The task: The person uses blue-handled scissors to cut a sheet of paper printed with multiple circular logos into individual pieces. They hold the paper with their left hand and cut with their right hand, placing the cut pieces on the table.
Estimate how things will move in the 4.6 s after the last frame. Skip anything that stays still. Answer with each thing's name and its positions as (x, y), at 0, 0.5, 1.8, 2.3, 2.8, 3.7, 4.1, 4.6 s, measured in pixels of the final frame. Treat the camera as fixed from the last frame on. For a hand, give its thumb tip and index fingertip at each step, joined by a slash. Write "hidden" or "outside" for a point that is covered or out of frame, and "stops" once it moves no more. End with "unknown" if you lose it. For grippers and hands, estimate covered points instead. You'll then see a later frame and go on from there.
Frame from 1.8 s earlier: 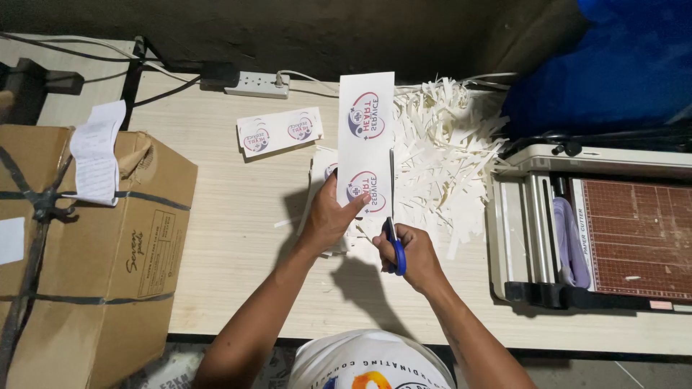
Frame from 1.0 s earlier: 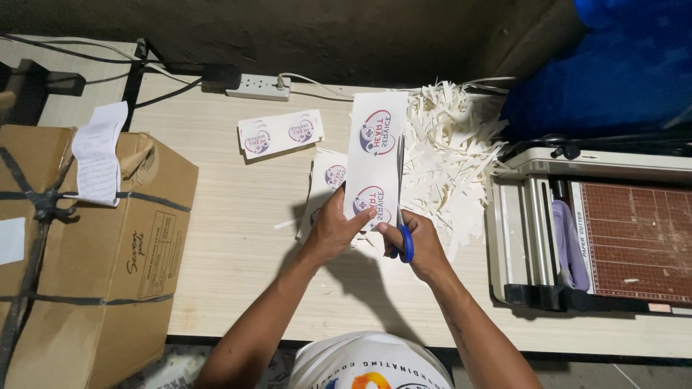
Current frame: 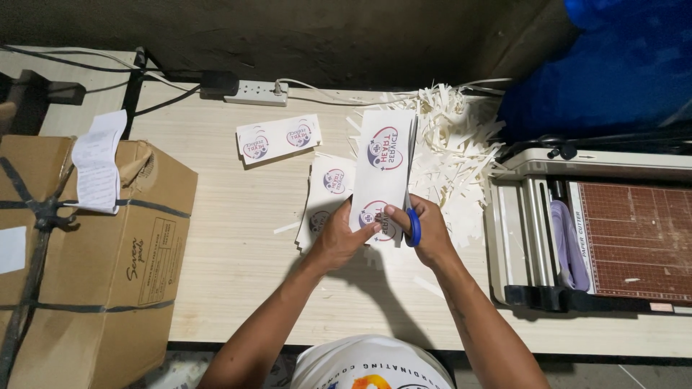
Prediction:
blue-handled scissors: (410, 203) (408, 202) (434, 188) (392, 229) (386, 227) (394, 220) (395, 219) (428, 200)
paper strip with two logos: (383, 176) (383, 178) (353, 193) (317, 174) (321, 174) (332, 183) (334, 183) (355, 174)
left hand: (381, 225)/(373, 206) (381, 226)/(376, 207) (376, 215)/(371, 205) (360, 178)/(359, 175) (365, 180)/(365, 178) (376, 191)/(371, 189) (379, 192)/(374, 190) (370, 221)/(370, 222)
right hand: (387, 207)/(383, 204) (386, 206)/(386, 209) (401, 204)/(401, 205) (372, 251)/(377, 246) (367, 249)/(373, 252) (374, 238)/(380, 244) (376, 237)/(383, 246) (403, 217)/(405, 212)

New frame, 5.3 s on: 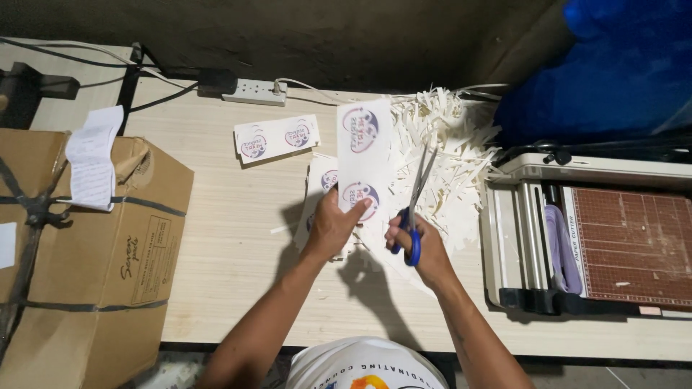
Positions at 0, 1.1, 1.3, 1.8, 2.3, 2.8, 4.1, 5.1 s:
blue-handled scissors: (413, 210) (381, 243) (380, 242) (382, 244) (381, 243) (381, 240) (401, 220) (411, 215)
paper strip with two logos: (363, 160) (352, 139) (350, 137) (351, 135) (354, 137) (352, 138) (381, 169) (386, 186)
left hand: (369, 201)/(360, 198) (361, 183)/(356, 176) (360, 181)/(356, 175) (361, 180)/(357, 173) (362, 180)/(356, 176) (362, 182)/(358, 176) (383, 211)/(373, 208) (388, 226)/(382, 220)
right hand: (391, 228)/(391, 226) (367, 265)/(369, 268) (369, 264)/(370, 267) (364, 264)/(368, 265) (366, 262)/(370, 267) (365, 261)/(372, 268) (378, 236)/(382, 239) (389, 217)/(386, 216)

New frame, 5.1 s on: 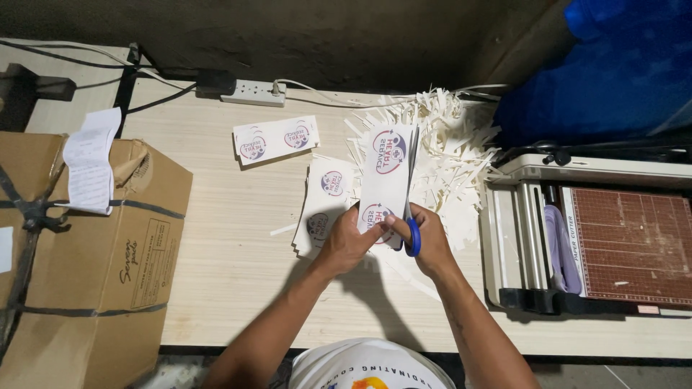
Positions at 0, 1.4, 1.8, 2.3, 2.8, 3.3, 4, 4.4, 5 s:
blue-handled scissors: (410, 214) (442, 205) (407, 228) (401, 238) (401, 243) (401, 251) (400, 251) (398, 245) (397, 235)
paper strip with two logos: (385, 185) (374, 206) (306, 169) (274, 132) (276, 133) (278, 141) (276, 141) (275, 129) (275, 129)
left hand: (387, 225)/(381, 219) (331, 218)/(329, 204) (277, 190)/(272, 183) (248, 148)/(245, 145) (276, 167)/(260, 117) (270, 169)/(270, 123) (302, 165)/(304, 117) (311, 189)/(296, 175) (314, 212)/(297, 205)
right hand: (388, 216)/(384, 215) (416, 218)/(415, 219) (393, 249)/(409, 253) (406, 261)/(414, 254) (405, 267)/(413, 256) (408, 277)/(416, 270) (408, 278)/(415, 272) (406, 266)/(413, 261) (402, 259)/(413, 253)

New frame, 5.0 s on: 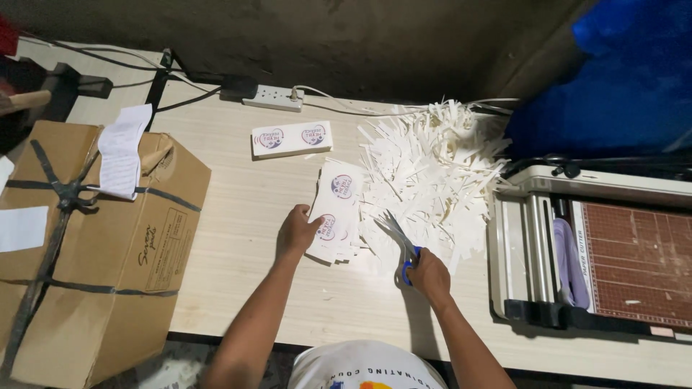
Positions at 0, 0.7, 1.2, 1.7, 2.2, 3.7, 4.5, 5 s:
blue-handled scissors: (403, 245) (404, 244) (411, 215) (424, 206) (437, 219) (474, 226) (467, 213) (396, 256)
paper strip with two logos: (334, 207) (331, 205) (346, 201) (354, 211) (378, 205) (433, 229) (389, 217) (335, 185)
left hand: (324, 218)/(309, 210) (312, 212)/(307, 207) (360, 227)/(353, 214) (379, 234)/(373, 216) (392, 216)/(384, 207) (400, 221)/(402, 216) (421, 246)/(419, 226) (372, 196)/(370, 184)
right hand: (408, 269)/(418, 263) (407, 267)/(417, 262) (386, 226)/(389, 231) (397, 223)/(400, 217) (408, 229)/(415, 230) (443, 236)/(446, 231) (436, 230)/(437, 224) (375, 278)/(381, 270)

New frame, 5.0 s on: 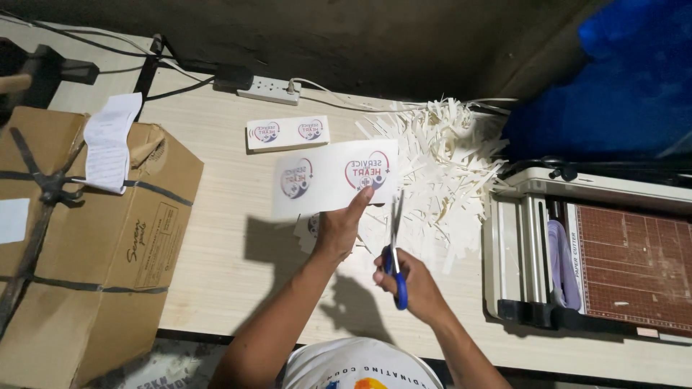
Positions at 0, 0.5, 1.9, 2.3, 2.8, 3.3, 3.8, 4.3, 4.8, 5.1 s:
blue-handled scissors: (394, 252) (392, 242) (396, 217) (409, 215) (425, 213) (423, 218) (426, 224) (428, 213) (399, 237) (388, 243)
paper strip with two logos: (336, 177) (339, 178) (343, 179) (342, 181) (368, 197) (369, 194) (378, 197) (381, 176) (359, 165) (358, 144)
left hand: (372, 191)/(370, 179) (373, 192)/(370, 179) (378, 196)/(375, 187) (376, 200)/(374, 187) (360, 188)/(360, 182) (373, 213)/(367, 204) (379, 221)/(377, 210) (379, 211)/(373, 200) (368, 189)/(359, 176) (370, 187)/(363, 172)
right hand: (372, 274)/(378, 266) (371, 264)/(376, 260) (379, 232)/(383, 242) (389, 229)/(390, 235) (399, 235)/(405, 232) (397, 235)/(399, 235) (399, 241)/(405, 241) (400, 228)/(404, 230) (378, 259)/(381, 253) (369, 264)/(373, 262)

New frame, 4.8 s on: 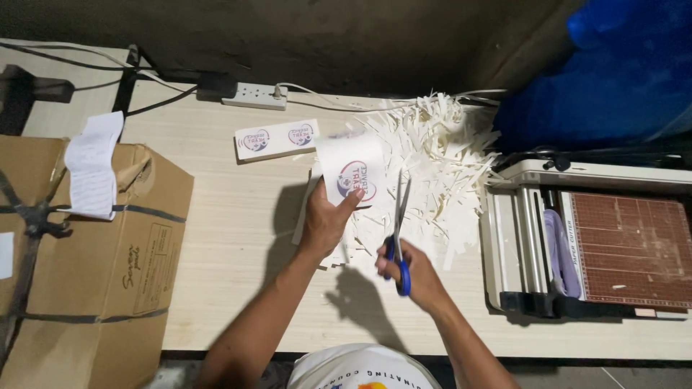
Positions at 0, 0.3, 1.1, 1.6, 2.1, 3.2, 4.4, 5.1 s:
blue-handled scissors: (397, 238) (386, 245) (378, 239) (382, 230) (383, 231) (410, 268) (392, 294) (386, 302)
paper strip with two logos: (351, 168) (350, 146) (340, 151) (349, 153) (351, 159) (380, 213) (363, 263) (355, 256)
left hand: (362, 192)/(352, 179) (364, 191)/(357, 174) (354, 191)/(346, 174) (362, 205)/(356, 188) (363, 210)/(356, 193) (383, 219)/(370, 193) (358, 270)/(349, 239) (353, 266)/(348, 237)
right hand: (378, 261)/(379, 255) (369, 268)/(372, 264) (363, 260)/(369, 266) (365, 249)/(369, 255) (366, 248)/(372, 255) (389, 279)/(394, 286) (366, 309)/(363, 292) (366, 297)/(363, 294)

